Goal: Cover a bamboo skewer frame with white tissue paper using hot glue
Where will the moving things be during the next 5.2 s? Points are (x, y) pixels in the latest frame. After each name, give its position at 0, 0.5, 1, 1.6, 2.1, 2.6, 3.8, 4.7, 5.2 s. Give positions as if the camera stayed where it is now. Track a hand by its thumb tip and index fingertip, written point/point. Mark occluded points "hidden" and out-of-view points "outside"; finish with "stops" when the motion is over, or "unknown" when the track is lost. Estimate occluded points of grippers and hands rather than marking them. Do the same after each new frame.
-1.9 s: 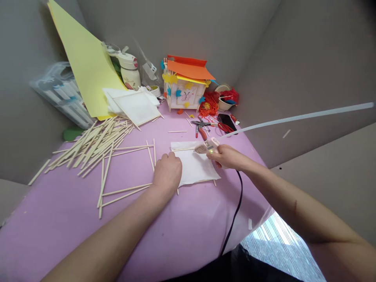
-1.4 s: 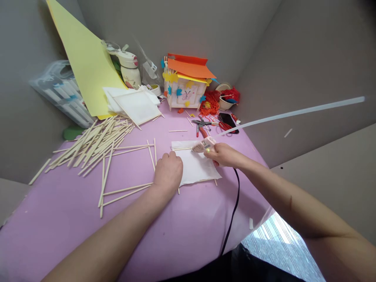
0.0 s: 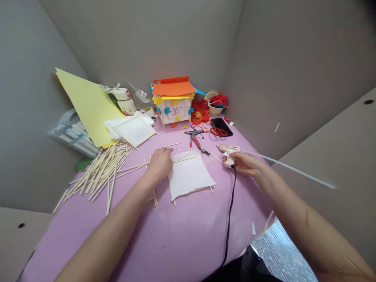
left hand: (169, 159)/(173, 150) (178, 160)/(184, 156) (179, 167)/(181, 166) (183, 166)/(185, 163) (182, 168)/(185, 166) (182, 169)/(187, 163) (177, 170)/(183, 166) (176, 173)/(181, 166) (173, 171)/(179, 167)
right hand: (228, 156)/(226, 154) (213, 153)/(206, 148) (201, 162)/(192, 163) (192, 164)/(186, 163) (192, 164)/(187, 164) (194, 160)/(188, 161) (190, 160)/(189, 164) (188, 168)/(178, 164) (190, 165)/(180, 163)

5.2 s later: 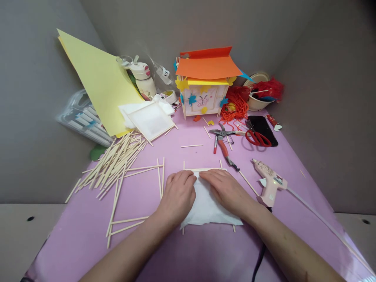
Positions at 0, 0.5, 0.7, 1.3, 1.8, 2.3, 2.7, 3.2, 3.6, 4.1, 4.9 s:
pale pink hot glue gun: (271, 179) (271, 179) (271, 179) (271, 179) (271, 179) (271, 179) (271, 179) (271, 179) (271, 179) (260, 169) (268, 174)
white tissue paper sheet: (206, 200) (207, 199) (214, 198) (211, 197) (208, 201) (207, 199) (208, 200) (207, 201) (203, 201) (208, 200) (210, 200)
left hand: (189, 186)/(197, 181) (193, 186)/(202, 176) (206, 185)/(216, 178) (199, 186)/(206, 178) (201, 187)/(205, 180) (192, 185)/(196, 181) (198, 186)/(203, 179) (195, 186)/(202, 178) (193, 187)/(199, 182) (185, 183)/(193, 173) (185, 183)/(189, 178)
right hand: (213, 183)/(200, 178) (217, 184)/(209, 181) (232, 179)/(218, 172) (232, 180)/(220, 174) (215, 187)/(203, 179) (226, 185)/(214, 183) (219, 184)/(208, 178) (219, 185)/(207, 179) (208, 187)/(199, 185) (268, 191)/(260, 182) (268, 194)/(270, 200)

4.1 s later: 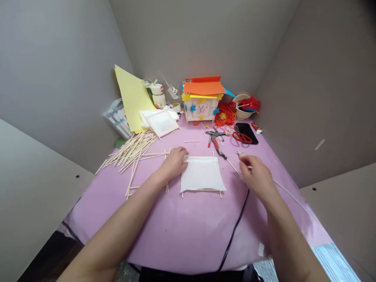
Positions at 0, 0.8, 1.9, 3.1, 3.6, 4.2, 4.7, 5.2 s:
pale pink hot glue gun: (242, 157) (250, 162) hidden (250, 163) stops
left hand: (185, 161)/(191, 155) (185, 162)/(188, 161) (185, 160)/(186, 153) (204, 204)/(201, 184) (208, 206)/(207, 196) (197, 192)/(198, 191) (207, 196)/(206, 179) (204, 190)/(203, 183)
right hand: (241, 163)/(238, 159) (246, 171)/(249, 178) unknown

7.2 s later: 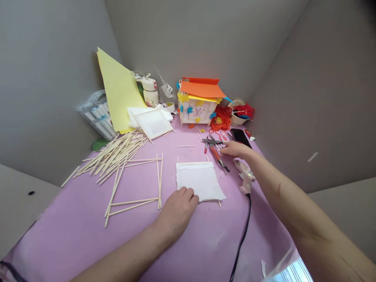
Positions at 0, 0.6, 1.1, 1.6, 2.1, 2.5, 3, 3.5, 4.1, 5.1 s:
white tissue paper sheet: (199, 181) (198, 182) (198, 183) (199, 183) (199, 183) (198, 187) (199, 187) (199, 186) (204, 184) (203, 190)
short bamboo stick: hidden hidden (195, 187) (193, 177) (192, 175) (190, 176) (191, 178) (192, 178) (208, 160) (196, 166)
left hand: (190, 204)/(193, 206) (189, 204)/(193, 207) (190, 209)/(194, 205) (189, 206)/(193, 205) (192, 200)/(196, 197) (193, 163)/(195, 163) (191, 164)/(194, 164) (192, 164)/(194, 164) (204, 193)/(209, 181) (197, 193)/(203, 184)
right hand: (219, 152)/(224, 154) (227, 156)/(231, 155) (211, 184)/(211, 186) (206, 175)/(206, 176) (201, 171)/(202, 174) (199, 172)/(198, 175) (200, 174)/(199, 177) (203, 176)/(201, 178) (212, 166)/(209, 162) (204, 174)/(200, 177)

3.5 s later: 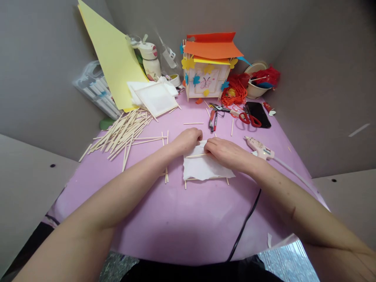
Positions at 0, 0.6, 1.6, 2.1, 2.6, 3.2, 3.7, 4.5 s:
white tissue paper sheet: (205, 164) (209, 161) (207, 167) (208, 174) stops
short bamboo stick: (197, 156) (215, 136) (201, 142) (202, 152) (185, 148) (191, 146) (198, 158) hidden
red-handled pruning shears: (214, 111) (214, 111) (214, 111) (214, 111) (219, 115) (234, 127) (240, 154) (216, 169)
left hand: (198, 142)/(200, 142) (210, 170)/(216, 158) (202, 169)/(209, 161) (202, 157)/(208, 153) (190, 151)/(195, 144) (195, 147)/(192, 133) (217, 161)/(218, 158) (198, 163)/(204, 172)
right hand: (209, 153)/(208, 156) (219, 142)/(217, 139) (209, 151)/(206, 153) (231, 119)/(231, 126) unknown

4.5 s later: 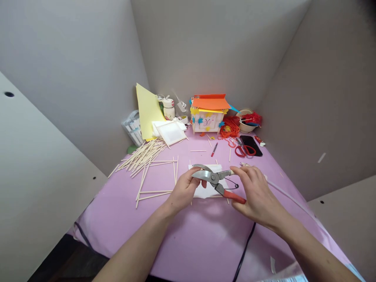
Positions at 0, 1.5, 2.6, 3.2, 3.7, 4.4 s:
red-handled pruning shears: (216, 181) (220, 187) (198, 208) (155, 268) (154, 273) (159, 261)
left hand: (203, 174)/(207, 182) (202, 184)/(206, 195) (176, 200)/(183, 207) (129, 260)/(140, 268) (127, 262)/(138, 270) (131, 259)/(138, 275)
right hand: (234, 195)/(230, 170) (240, 202)/(233, 177) (225, 224)/(210, 199) (195, 279)/(171, 246) outside/(172, 258) (189, 270)/(183, 266)

